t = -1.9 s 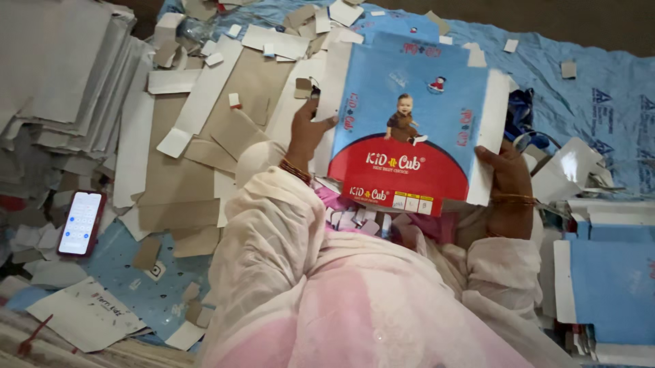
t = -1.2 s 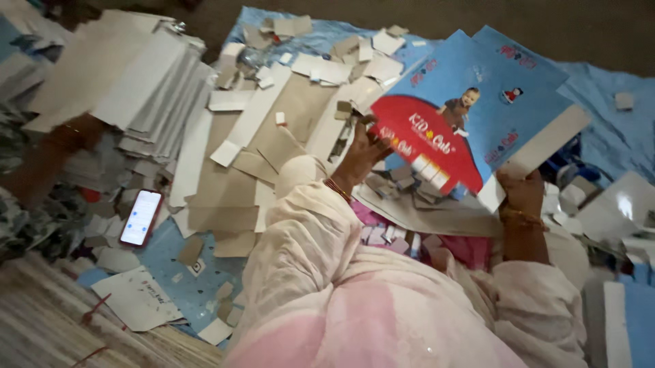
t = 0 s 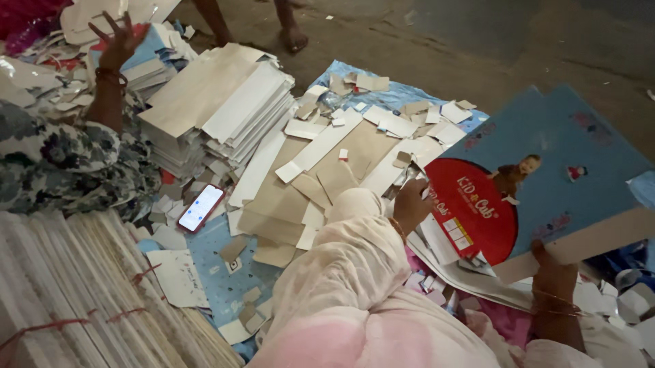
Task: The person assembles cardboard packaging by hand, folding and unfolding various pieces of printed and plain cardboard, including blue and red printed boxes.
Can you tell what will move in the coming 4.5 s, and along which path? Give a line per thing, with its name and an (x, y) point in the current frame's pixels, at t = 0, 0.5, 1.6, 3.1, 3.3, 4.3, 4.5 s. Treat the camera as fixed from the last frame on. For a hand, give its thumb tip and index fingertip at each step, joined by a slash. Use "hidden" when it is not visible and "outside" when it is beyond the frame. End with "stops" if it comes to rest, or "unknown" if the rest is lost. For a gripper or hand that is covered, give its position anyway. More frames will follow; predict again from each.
blue and red carton blank with baby picture: (527, 184) (535, 185) (543, 197) (515, 184) (511, 183) (526, 201) (503, 200)
left hand: (434, 194)/(427, 187) (438, 194)/(439, 167) (463, 245)/(472, 228) (445, 197)/(440, 193) (448, 209)/(445, 207) (440, 195)/(438, 177) (432, 191)/(429, 180)
right hand: (537, 243)/(548, 234) (548, 244)/(559, 234) (527, 247)/(528, 246) (601, 254)/(591, 238) (538, 244)/(531, 234) (540, 244)/(537, 245) (578, 242)/(544, 221)

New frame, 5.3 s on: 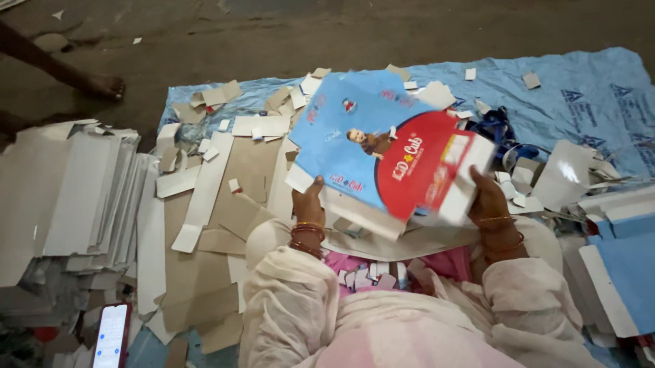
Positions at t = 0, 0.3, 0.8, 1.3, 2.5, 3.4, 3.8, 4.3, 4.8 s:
blue and red carton blank with baby picture: (381, 148) (392, 141) (404, 150) (386, 151) (420, 136) (383, 107) (378, 114) (397, 107) (388, 121)
left hand: (321, 179)/(312, 166) (340, 178)/(346, 181) (328, 168)/(330, 170) (338, 167)/(334, 167) (341, 179)/(333, 162) (353, 170)/(349, 169) (354, 171)/(348, 168) (340, 166)/(324, 155) (336, 165)/(322, 151)
right hand: (460, 174)/(456, 163) (426, 172)/(422, 169) (453, 172)/(453, 165) (425, 177)/(405, 174) (474, 148)/(474, 141) (454, 154)/(437, 149) (413, 170)/(413, 160) (432, 167)/(445, 165) (441, 184)/(432, 168)

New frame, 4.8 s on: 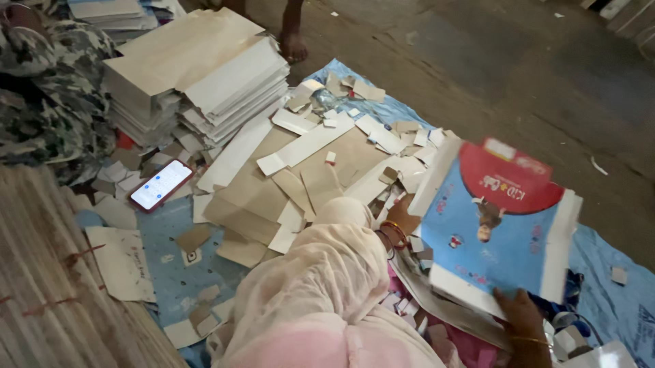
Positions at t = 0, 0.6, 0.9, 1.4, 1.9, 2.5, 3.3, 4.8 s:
blue and red carton blank with baby picture: (493, 220) (516, 249) (507, 238) (506, 251) (495, 234) (517, 255) (477, 271) outside
left hand: (420, 217)/(418, 198) (348, 161)/(248, 129) (359, 219)/(208, 146) (411, 196)/(408, 172) (395, 205)/(388, 183) (356, 182)/(384, 194) (365, 215)/(366, 196) (375, 241)/(371, 238)
right hand: (495, 303)/(497, 285) (502, 289)/(505, 286) (500, 289)/(503, 283) (484, 300)/(484, 289) (487, 279)/(476, 271) (510, 304)/(511, 294) (506, 318)/(507, 305) outside

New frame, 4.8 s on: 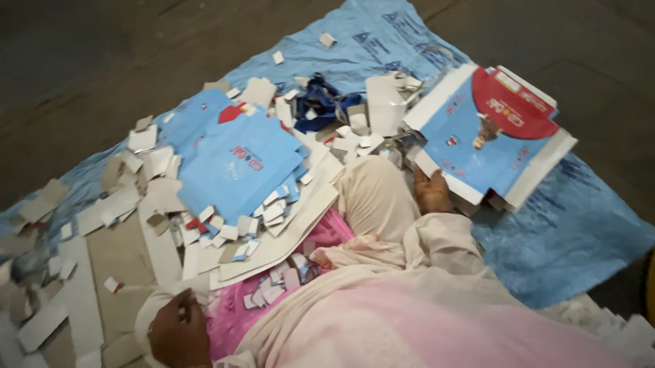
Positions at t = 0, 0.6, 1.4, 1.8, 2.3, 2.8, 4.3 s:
blue and red carton blank with baby picture: (489, 133) (369, 188) stops
light blue carton blank with red logo: (242, 164) (242, 164) (182, 195) (174, 194) (174, 186) (165, 179) (200, 194)
left hand: (187, 293)/(185, 296) (206, 219)/(189, 227) (234, 215)/(229, 209) (234, 215)/(238, 212) (209, 217)/(202, 211) (211, 225)/(192, 215) (261, 222)/(259, 217)
right hand: (444, 160)/(435, 154) (300, 148)/(301, 154) (275, 183)/(276, 193) (268, 189)/(261, 176) (277, 181)/(274, 154) (266, 184)/(260, 162) (274, 213)/(273, 204)

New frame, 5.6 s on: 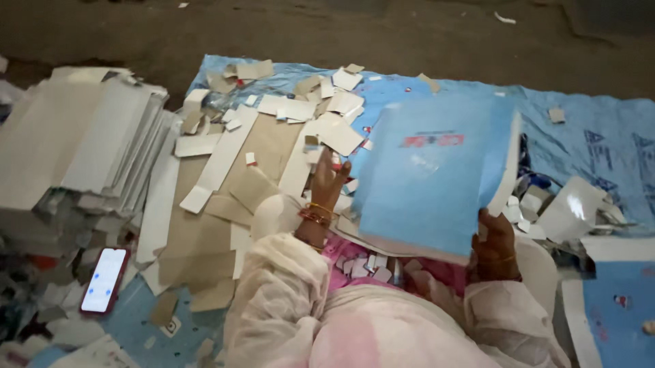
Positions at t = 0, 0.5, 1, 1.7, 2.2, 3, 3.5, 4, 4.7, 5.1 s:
light blue carton blank with red logo: (435, 174) (391, 163) (402, 156) (429, 138) (404, 168) (408, 156) (446, 171) (462, 171) (484, 170) (503, 213)
left hand: (349, 165)/(331, 151) (353, 178)/(348, 163) (358, 183)/(344, 170) (387, 204)/(390, 212) (313, 163)/(331, 153) (363, 194)/(351, 183) (385, 206)/(386, 203) (392, 221)/(388, 219) (320, 186)/(305, 171) (344, 217)/(340, 216)
right hand: (486, 210)/(480, 199) (472, 210)/(456, 190) (456, 206)/(459, 196) (466, 198)/(473, 194) (476, 210)/(477, 199) (429, 204)/(414, 195) (408, 210)/(409, 209) (415, 223)/(409, 223) (475, 201)/(469, 208) (491, 238)/(469, 238)

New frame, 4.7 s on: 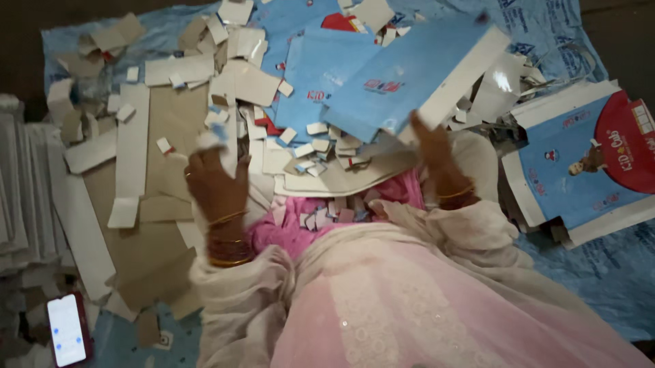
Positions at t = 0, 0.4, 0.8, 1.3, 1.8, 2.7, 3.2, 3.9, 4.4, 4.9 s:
light blue carton blank with red logo: (414, 80) (444, 122) (434, 107) (474, 94) (486, 89) (517, 54) (374, 96) (372, 55) (381, 65) (407, 62)
left hand: (248, 161)/(223, 151) (288, 184)/(284, 184) (198, 146)/(190, 151) (266, 184)/(257, 167) (194, 146)/(192, 139) (249, 178)/(236, 156) (262, 145)/(230, 105) (314, 150)/(312, 122) (317, 139)/(297, 126) (294, 127)/(265, 114)
right hand: (415, 117)/(411, 125) (438, 153)/(418, 158) (450, 127)/(433, 126) (529, 94)/(517, 100) (507, 94)/(497, 93) (553, 62)/(571, 36) (419, 126)/(426, 106) (422, 121)/(431, 104) (416, 122)/(413, 114) (441, 112)/(435, 112)

